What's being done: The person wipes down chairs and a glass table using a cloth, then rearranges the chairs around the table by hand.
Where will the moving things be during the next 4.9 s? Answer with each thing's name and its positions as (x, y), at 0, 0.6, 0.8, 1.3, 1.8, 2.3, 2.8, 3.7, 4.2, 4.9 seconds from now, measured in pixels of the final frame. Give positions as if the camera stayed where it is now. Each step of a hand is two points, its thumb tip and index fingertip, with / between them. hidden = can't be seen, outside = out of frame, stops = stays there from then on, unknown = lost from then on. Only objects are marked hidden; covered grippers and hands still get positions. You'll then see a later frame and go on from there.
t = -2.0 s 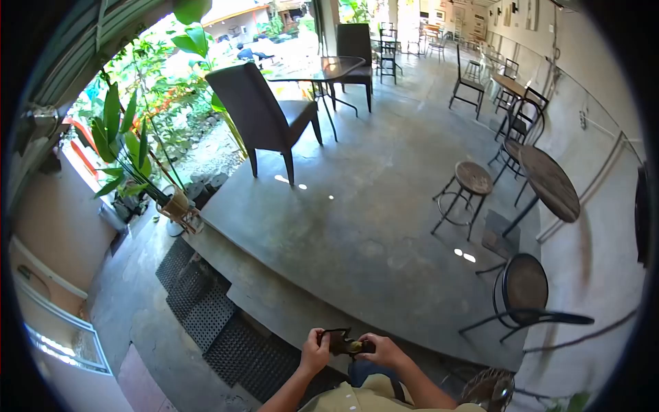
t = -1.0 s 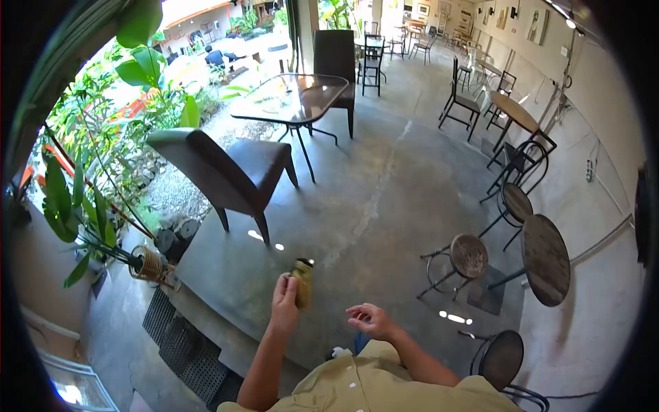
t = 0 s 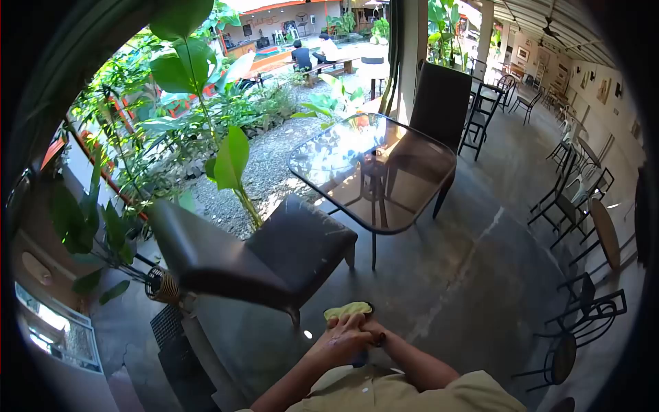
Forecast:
olive-green and grey cloth: (348, 311) (287, 242) (244, 222) (173, 255) (153, 223) (190, 267) (155, 221) (185, 261) (172, 245) (173, 254)
left hand: (364, 347)/(373, 339) (323, 246)/(325, 238) (273, 224)/(268, 213) (175, 283)/(164, 284) (163, 270)/(153, 270) (137, 305)/(137, 294) (150, 270)/(144, 270) (146, 275)/(146, 264) (189, 262)/(170, 255) (198, 249)/(180, 241)
right hand: (341, 310)/(344, 304) (304, 250)/(308, 247) (246, 240)/(247, 241) (187, 268)/(170, 269) (163, 220)/(151, 216) (203, 296)/(176, 292) (159, 228)/(151, 225) (204, 283)/(190, 287) (177, 250)/(165, 250) (176, 237)/(166, 240)

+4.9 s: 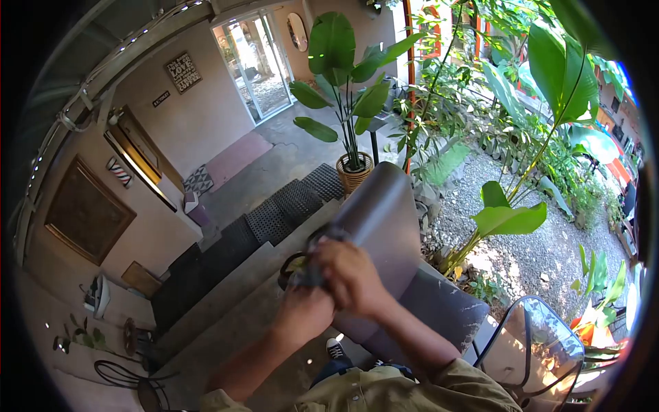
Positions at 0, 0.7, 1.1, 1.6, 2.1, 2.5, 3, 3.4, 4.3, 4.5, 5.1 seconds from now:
olive-green and grey cloth: (309, 268) (419, 277) (327, 268) (380, 195) (372, 199) (324, 280) (334, 261) (378, 192) (409, 275) (409, 247) (400, 247)
left hand: (338, 289)/(341, 259) (389, 300)/(393, 290) (285, 239)/(286, 220) (300, 247)/(300, 229) (307, 247)/(310, 234) (304, 252)/(308, 240) (295, 260)/(304, 248) (304, 256)/(315, 242) (256, 257)/(270, 241) (264, 260)/(279, 245) (267, 256)/(282, 243)
right hand: (327, 272)/(316, 259) (395, 291)/(407, 268) (322, 297)/(319, 267) (371, 193)/(374, 175) (354, 215)/(362, 193) (292, 314)/(296, 288) (315, 276)/(312, 248) (381, 188)/(386, 169) (401, 266)/(405, 263) (404, 239)/(409, 233) (381, 249)/(403, 235)

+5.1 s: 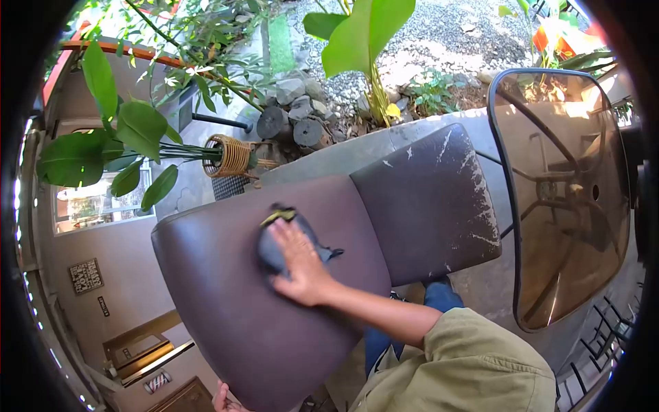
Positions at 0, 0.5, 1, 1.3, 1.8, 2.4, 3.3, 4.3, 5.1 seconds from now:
olive-green and grey cloth: (288, 243) (365, 212) (267, 316) (245, 260) (289, 264) (324, 266) (377, 245) (272, 382) (333, 348)
right hand: (274, 275)/(275, 228) (355, 208)/(359, 207) (268, 362)/(242, 329) (232, 280)/(215, 237) unknown

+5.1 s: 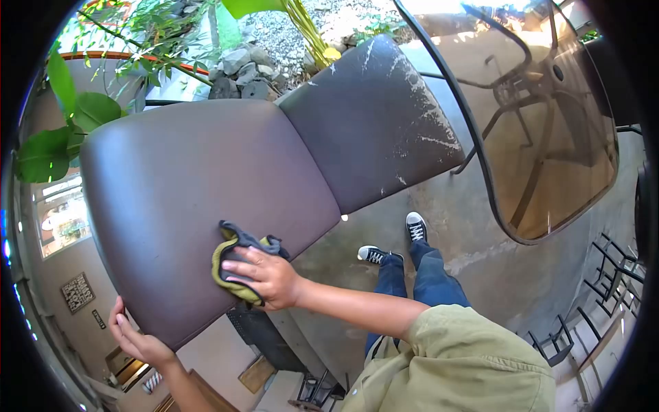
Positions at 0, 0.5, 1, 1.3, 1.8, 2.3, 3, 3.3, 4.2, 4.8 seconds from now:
olive-green and grey cloth: (245, 264) (330, 225) (374, 294) (352, 286) (300, 402) (257, 335) (272, 297) (278, 313) hidden hidden
left hand: (117, 319)/(121, 299) (110, 322)/(112, 302) (121, 309)/(124, 295) (159, 358)/(157, 356) (301, 396)/(289, 390) (258, 336)/(250, 334) (261, 294)/(264, 283) (268, 345)/(280, 336) unknown
right hand: (248, 289)/(231, 274) (328, 240)/(328, 222) (373, 293)/(371, 292) (350, 293)/(352, 283) outside/(286, 404) (260, 330)/(246, 322) (292, 291)/(292, 287) (282, 312)/(279, 300) unknown

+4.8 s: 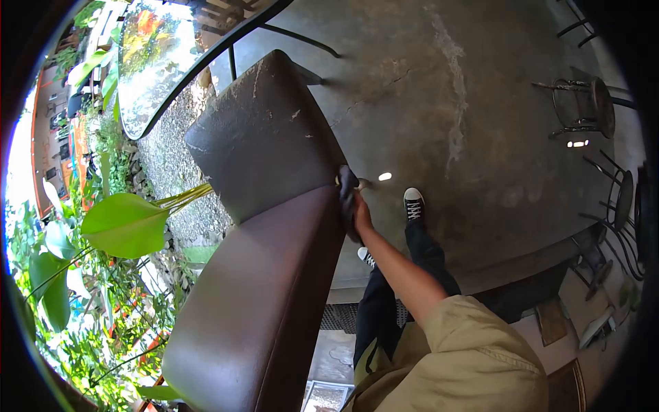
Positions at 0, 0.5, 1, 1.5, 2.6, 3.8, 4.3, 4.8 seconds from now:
olive-green and grey cloth: hidden (322, 248) outside (351, 192) outside (181, 395) (183, 381) (216, 305)

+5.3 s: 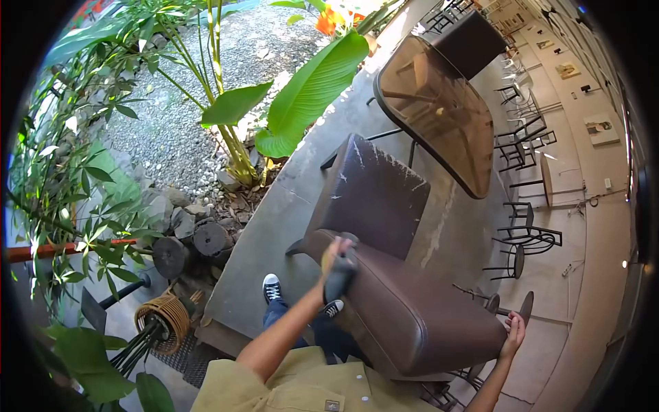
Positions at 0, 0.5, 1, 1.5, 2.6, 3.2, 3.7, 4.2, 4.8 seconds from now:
olive-green and grey cloth: (340, 270) (361, 266) (313, 233) (354, 254) (475, 329) (486, 289) (459, 274) (435, 233) (406, 230)
left hand: (353, 258)/(349, 243) (367, 286)/(373, 261) (336, 253)/(346, 239) (339, 253)/(365, 252) (480, 336)/(480, 330) (484, 310)/(483, 303) (462, 286)/(460, 283) (442, 267)/(440, 261) (429, 275)/(424, 272)
right hand: (516, 318)/(511, 313) (517, 319)/(510, 315) (519, 325)/(512, 320) (508, 320)/(505, 313) (501, 307)/(499, 299) (495, 297)/(504, 288) (467, 266)/(463, 262) (455, 241)/(452, 226) (421, 236)/(411, 230)

